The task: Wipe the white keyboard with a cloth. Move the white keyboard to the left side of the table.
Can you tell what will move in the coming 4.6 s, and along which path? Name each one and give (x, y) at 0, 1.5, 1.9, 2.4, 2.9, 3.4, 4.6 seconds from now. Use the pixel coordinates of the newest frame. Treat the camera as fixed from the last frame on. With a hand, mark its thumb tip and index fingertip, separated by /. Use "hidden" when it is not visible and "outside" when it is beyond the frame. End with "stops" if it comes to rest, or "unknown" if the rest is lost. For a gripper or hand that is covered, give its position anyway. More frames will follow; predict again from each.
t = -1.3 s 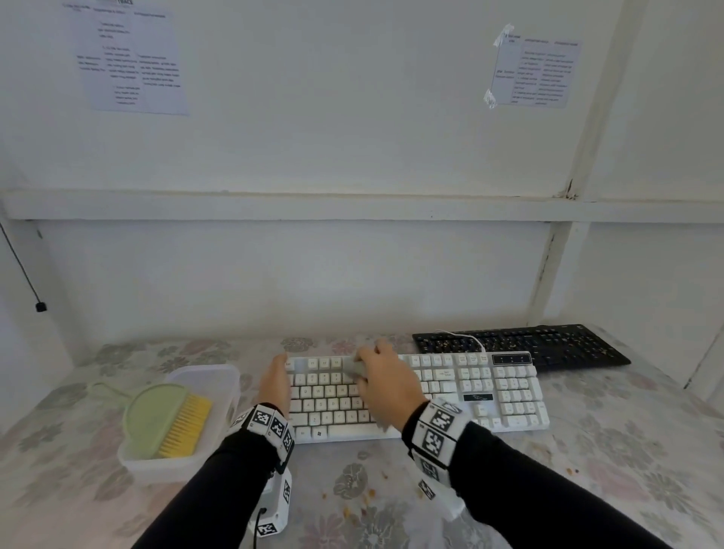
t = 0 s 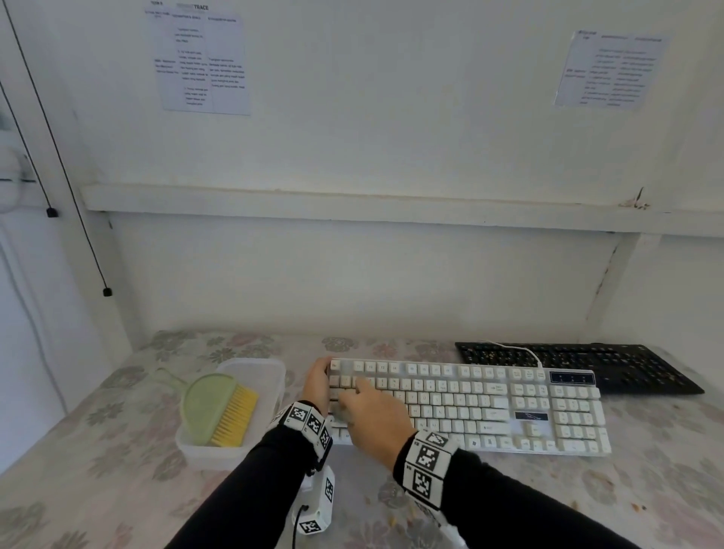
grey cloth: (343, 410) (425, 433) (455, 417) (494, 397) (540, 428) (556, 434) (284, 355)
left hand: (331, 358)/(347, 372) (329, 358)/(340, 377) (328, 359)/(341, 377) (324, 359)/(340, 377) (328, 356)/(348, 375) (329, 370)/(326, 380) (213, 328)/(219, 307)
right hand: (351, 413)/(345, 403) (430, 431)/(427, 433) (458, 415)/(452, 408) (497, 396)/(498, 393) (562, 433)/(549, 431) (580, 446)/(564, 437) (276, 368)/(287, 346)

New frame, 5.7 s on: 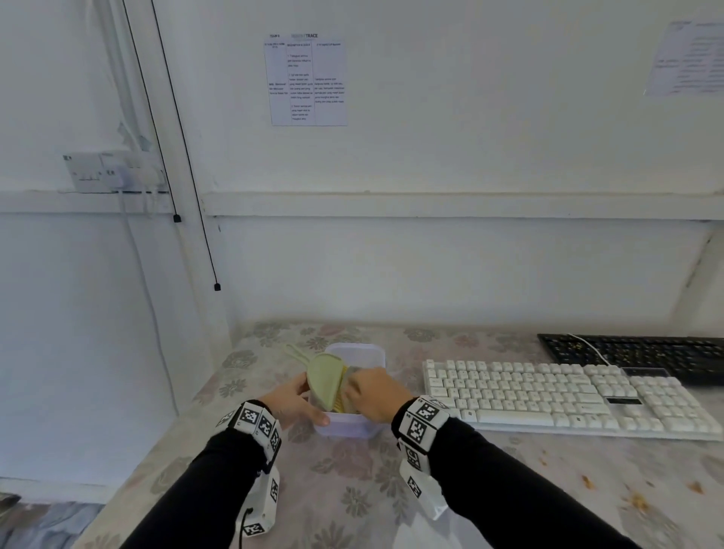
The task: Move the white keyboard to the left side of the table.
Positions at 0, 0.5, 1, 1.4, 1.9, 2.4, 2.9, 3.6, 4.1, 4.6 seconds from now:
white keyboard: (566, 398) (566, 398) (551, 399) (551, 399) (550, 398) (552, 399) (550, 398) (546, 386) (544, 383) (526, 350)
grey cloth: (350, 381) (364, 389) stops
left hand: (333, 430)/(336, 377) (340, 404)/(292, 369) (458, 401)/(416, 360) (475, 437)/(429, 382) (469, 434)/(425, 381) (473, 437)/(429, 380) (475, 437)/(434, 379) (454, 424)/(415, 354) (446, 418)/(415, 351) (435, 384)/(411, 327)
right hand: (347, 383)/(359, 399) (501, 363)/(498, 358) unknown

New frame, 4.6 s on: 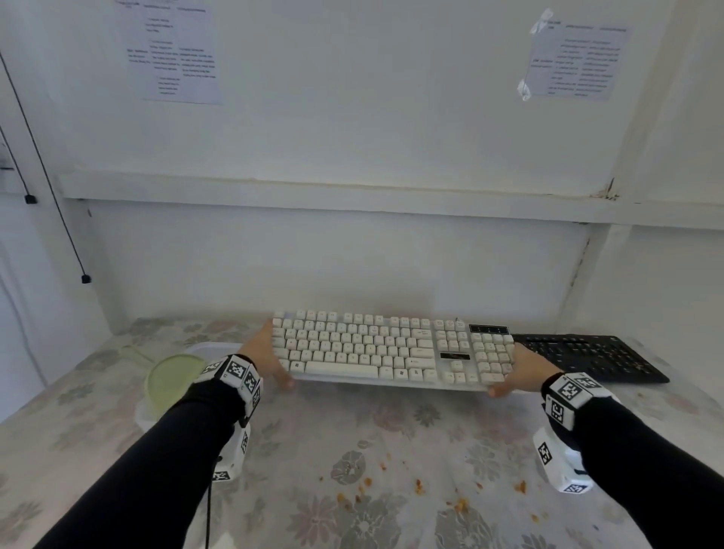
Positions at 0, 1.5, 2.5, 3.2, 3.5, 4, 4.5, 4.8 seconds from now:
white keyboard: (393, 350) (286, 333) (303, 349) (301, 347) (304, 349) (298, 346) (306, 347) (306, 347)
left hand: (289, 387)/(280, 326) (194, 339)/(203, 310) (189, 366)/(211, 343) (195, 363)/(214, 334) (189, 362)/(213, 339) (181, 362)/(191, 347) (74, 279)/(83, 272) (218, 282)/(224, 277)

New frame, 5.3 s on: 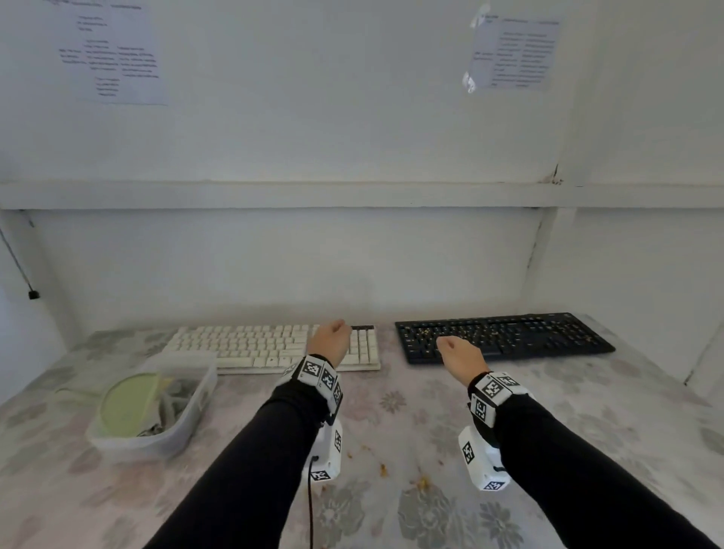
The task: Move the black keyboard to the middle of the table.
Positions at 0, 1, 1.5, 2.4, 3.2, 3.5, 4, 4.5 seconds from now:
black keyboard: (505, 337) (505, 337) (492, 340) (490, 341) (477, 342) (440, 365) (435, 416) (441, 421)
left hand: (345, 328)/(354, 332) (372, 356)/(372, 338) (422, 345)/(405, 326) (438, 371)/(396, 332) (410, 370)/(369, 328) (358, 405)/(319, 351) (337, 476)/(309, 409) (346, 481)/(316, 414)
right hand: (442, 337)/(439, 350) (531, 324)/(529, 325) (542, 332)/(550, 318) unknown

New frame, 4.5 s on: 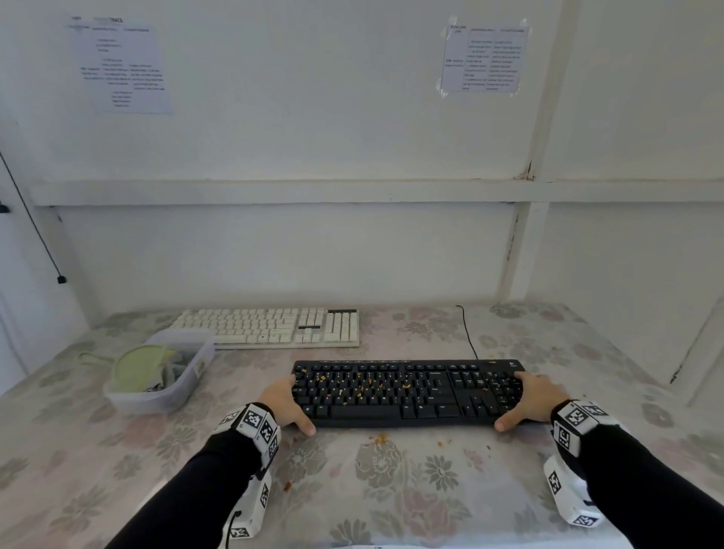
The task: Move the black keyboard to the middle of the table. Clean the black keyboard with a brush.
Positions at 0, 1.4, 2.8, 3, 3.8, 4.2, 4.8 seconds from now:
green hand brush with yellow bristles: (140, 368) (140, 368) (137, 367) (142, 341) (316, 330) (379, 333) (369, 330)
left hand: (315, 435)/(298, 384) (281, 387)/(269, 356) (100, 411)/(139, 377) (93, 417)/(137, 354) (179, 353)/(166, 323) (274, 365)/(276, 360) (301, 351)/(298, 359)

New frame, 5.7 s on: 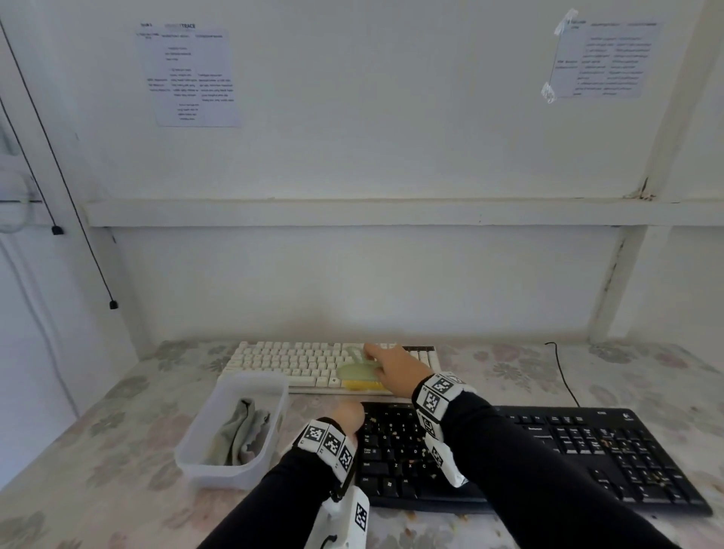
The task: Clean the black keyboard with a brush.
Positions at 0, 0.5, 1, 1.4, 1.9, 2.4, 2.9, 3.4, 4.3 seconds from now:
black keyboard: (520, 455) (519, 449) (509, 447) (505, 444) stops
green hand brush with yellow bristles: (361, 372) (407, 359) (429, 373) (406, 370) (447, 374) (477, 399) (426, 387) (452, 395) (531, 402)
left hand: (369, 412)/(373, 407) (363, 397)/(366, 399) (361, 382)/(363, 392) (364, 383)/(366, 394) (356, 383)/(367, 390) (357, 385)/(368, 391) (356, 387)/(366, 392) (356, 387)/(367, 396) (355, 386)/(363, 389)
right hand: (382, 365)/(368, 359) (428, 360)/(417, 344) (446, 374)/(439, 357) (422, 372)/(415, 354) (464, 375)/(447, 349) (496, 397)/(478, 374) (447, 391)/(432, 371) (473, 394)/(451, 368) (559, 409)/(550, 394)

